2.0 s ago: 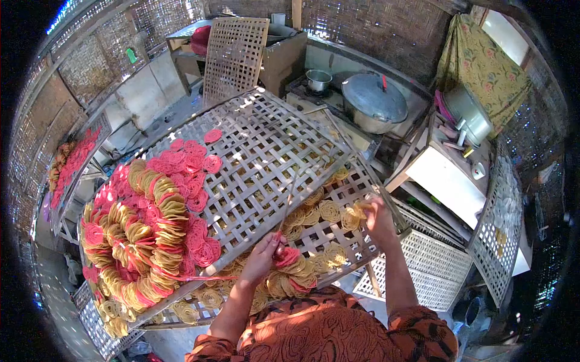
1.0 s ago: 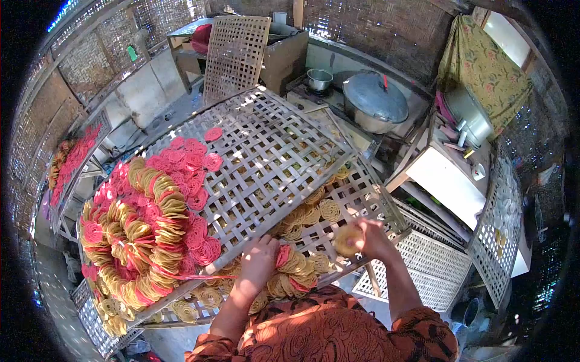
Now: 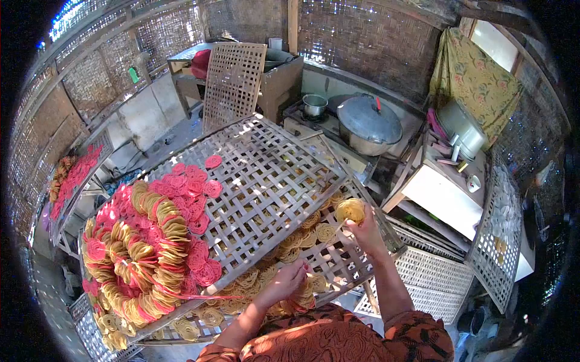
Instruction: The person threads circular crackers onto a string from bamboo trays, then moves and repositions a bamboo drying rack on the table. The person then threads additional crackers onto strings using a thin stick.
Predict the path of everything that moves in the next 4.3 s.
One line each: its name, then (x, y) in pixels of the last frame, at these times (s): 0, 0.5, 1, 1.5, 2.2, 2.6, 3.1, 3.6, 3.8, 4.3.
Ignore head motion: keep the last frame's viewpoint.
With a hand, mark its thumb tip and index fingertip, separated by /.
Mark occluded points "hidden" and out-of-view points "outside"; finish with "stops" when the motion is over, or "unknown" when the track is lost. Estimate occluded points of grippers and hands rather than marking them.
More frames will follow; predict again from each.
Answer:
thin threading stick: (326, 242) (328, 239) (330, 238) (330, 237) (329, 236) (301, 227) (302, 229) (329, 233) (331, 232) (327, 217)
stack of yellow crackers: (350, 211) (351, 209) (349, 209) (350, 210) (347, 211) (290, 250) (284, 257) (306, 256) (311, 256) (307, 249)
stack of yellow crackers: hidden hidden hidden hidden hidden (328, 235) (321, 283) (350, 209) (352, 205) (312, 239)
left hand: (306, 268)/(305, 270) (304, 266)/(304, 268) (305, 266)/(304, 269) (305, 266)/(308, 266) (303, 266)/(313, 266) (286, 260)/(291, 255) (279, 265)/(286, 266) (303, 265)/(305, 269) (310, 262)/(312, 267) (304, 257)/(309, 254)
right hand: (350, 222)/(356, 203) (356, 214)/(355, 201) (351, 216)/(355, 204) (351, 216)/(356, 204) (345, 220)/(351, 208) (331, 234)/(335, 219) (323, 284)/(321, 266) (355, 215)/(352, 204) (355, 212)/(354, 200) (352, 210)/(348, 200)

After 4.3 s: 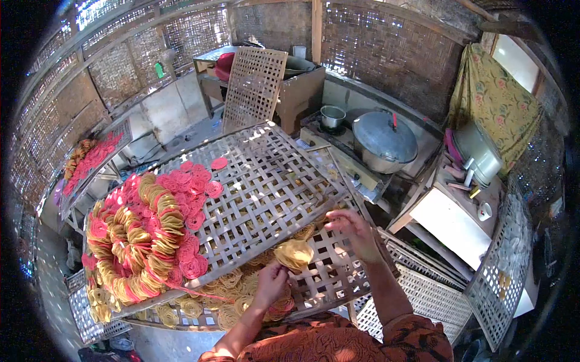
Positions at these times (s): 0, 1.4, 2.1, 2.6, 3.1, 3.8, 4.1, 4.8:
thin threading stick: (313, 232) (297, 252) (298, 243) (287, 236) (207, 252) (208, 237) (222, 241) (242, 237)
stack of yellow crackers: (290, 261) (274, 273) (278, 265) (255, 258) (214, 276) (209, 265) (218, 266) (234, 265)
stack of yellow crackers: (297, 252) (280, 267) (283, 259) (258, 252) (212, 269) (208, 258) (219, 259) (236, 259)
stack of yellow crackers: hidden (320, 226) (315, 222) (263, 246) (210, 262) (208, 251) (220, 252) (239, 253)
small stack of pink crackers: (213, 189) (213, 189) (213, 189) (213, 189) (211, 190) (207, 200) (225, 211) (242, 207)
left hand: (286, 268)/(292, 265) (269, 280)/(272, 285) (274, 272)/(280, 275) (251, 266)/(258, 265) (216, 286)/(220, 281) (208, 275)/(214, 271) (219, 276)/(226, 275) (231, 274)/(238, 277)
right hand: (336, 228)/(334, 217) (330, 236)/(328, 235) (322, 238)/(326, 232) (305, 233)/(308, 221) (212, 187)/(221, 178) (206, 199)/(206, 198) (228, 214)/(225, 206) (246, 216)/(245, 199)

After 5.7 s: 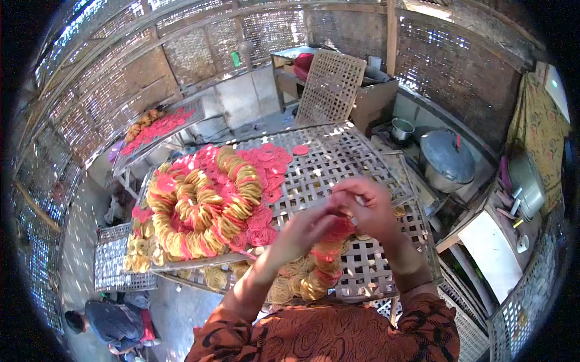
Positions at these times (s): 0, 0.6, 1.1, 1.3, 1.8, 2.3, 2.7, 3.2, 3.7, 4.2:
woven bamboo drying tray: (275, 197) (275, 197) (275, 197) (275, 197) (275, 197) (275, 197) (275, 197) (261, 196) (256, 187) (255, 188)
thin threading stick: (345, 206) hidden hidden hidden hidden hidden (298, 254) (181, 263) (187, 255) hidden
small stack of pink crackers: (337, 226) (350, 265) (256, 261) (203, 156) (157, 169) hidden hidden hidden hidden hidden
single yellow cracker: hidden (343, 212) (343, 212) (343, 212) (343, 212) (343, 212) (347, 241) hidden hidden hidden
left hand: (327, 217)/(334, 205) (361, 245)/(363, 239) unknown
right hand: (342, 196)/(340, 189) (392, 188)/(388, 181) (256, 228)/(267, 243) (204, 140)/(216, 148) (178, 99)/(187, 108) (346, 196)/(346, 191) (353, 235)/(353, 231) (364, 204)/(358, 205) (357, 186)/(352, 178) (356, 178)/(351, 178)

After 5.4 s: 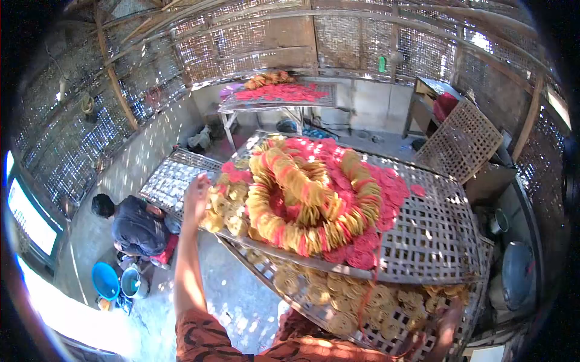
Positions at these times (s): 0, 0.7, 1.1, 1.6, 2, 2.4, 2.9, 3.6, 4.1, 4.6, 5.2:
woven bamboo drying tray: (367, 214) (335, 206) (341, 208) (332, 202) (303, 192) (294, 193) (307, 200) (346, 214) stops
thin threading stick: hidden hidden hidden hidden hidden hidden (423, 240) (431, 337) (434, 311) (418, 301) (430, 306)
stack of yellow crackers: hidden hidden hidden hidden hidden hidden hidden hidden (470, 286) (441, 305) (454, 319)
left hand: (205, 187)/(208, 178) (217, 175)/(218, 178) (217, 159)/(221, 167) (204, 168)/(215, 176) (164, 212)/(172, 216) (164, 227)/(166, 231) (160, 231)/(157, 233) (414, 341)/(413, 334) (423, 330)/(419, 325) (405, 313)/(406, 314) (410, 324)/(411, 325)
right hand: (445, 295)/(443, 300) (438, 273)/(430, 273) unknown

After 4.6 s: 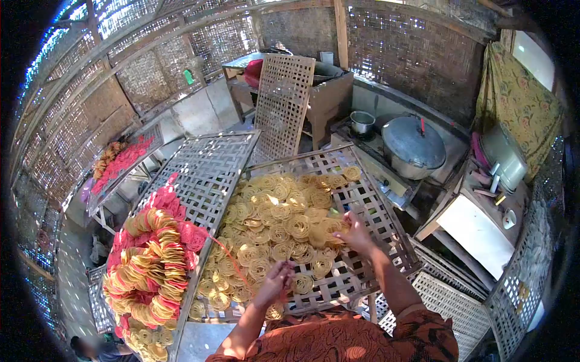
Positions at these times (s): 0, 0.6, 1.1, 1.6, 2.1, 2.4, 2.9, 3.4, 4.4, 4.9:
thin threading stick: (292, 249) (313, 242) (328, 256) (335, 264) (337, 262) (335, 263) (340, 258) (334, 261) (327, 259) (329, 257)
stack of yellow crackers: (328, 232) (355, 232) (358, 241) (360, 234) (358, 235) (357, 239) (362, 228) (350, 239) (312, 274) (315, 274)
left hand: (287, 267)/(292, 266) (309, 270)/(314, 268) (314, 279)/(319, 281) (316, 287)/(319, 291) (319, 283)/(321, 286) (319, 284)/(323, 284) (320, 287)/(326, 284) (317, 286)/(324, 282) (306, 284)/(309, 283) (309, 285)/(311, 286)
right hand: (336, 233)/(344, 219) (356, 236)/(361, 220) (361, 248)/(362, 229) (355, 247)/(362, 223) (369, 239)/(363, 220) (372, 235)/(362, 222) (369, 232)/(371, 217) (359, 236)/(358, 229) (346, 244)/(345, 230) (353, 240)/(353, 222)

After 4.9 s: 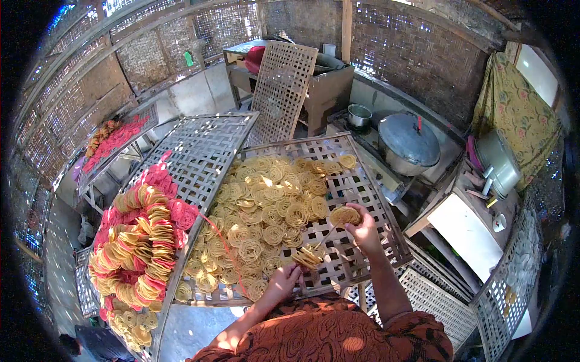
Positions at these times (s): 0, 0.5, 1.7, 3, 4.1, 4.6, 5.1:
thin threading stick: (322, 242) (324, 240) (306, 239) hidden hidden hidden (236, 253)
stack of yellow crackers: (306, 258) (308, 259) (292, 252) hidden hidden hidden hidden
stack of yellow crackers: (344, 217) (346, 216) (300, 246) hidden hidden hidden hidden
handful of pink crackers: hidden hidden hidden (144, 176) (167, 173) (197, 180) (217, 199)
left hand: (300, 269)/(302, 271) (301, 270)/(306, 274) (283, 258)/(284, 247) unknown
right hand: (347, 225)/(348, 207) (352, 225)/(348, 209) (321, 222)/(317, 221) (137, 192)/(133, 188) (153, 179)/(156, 169) (175, 181)/(176, 168) (210, 191)/(210, 180)

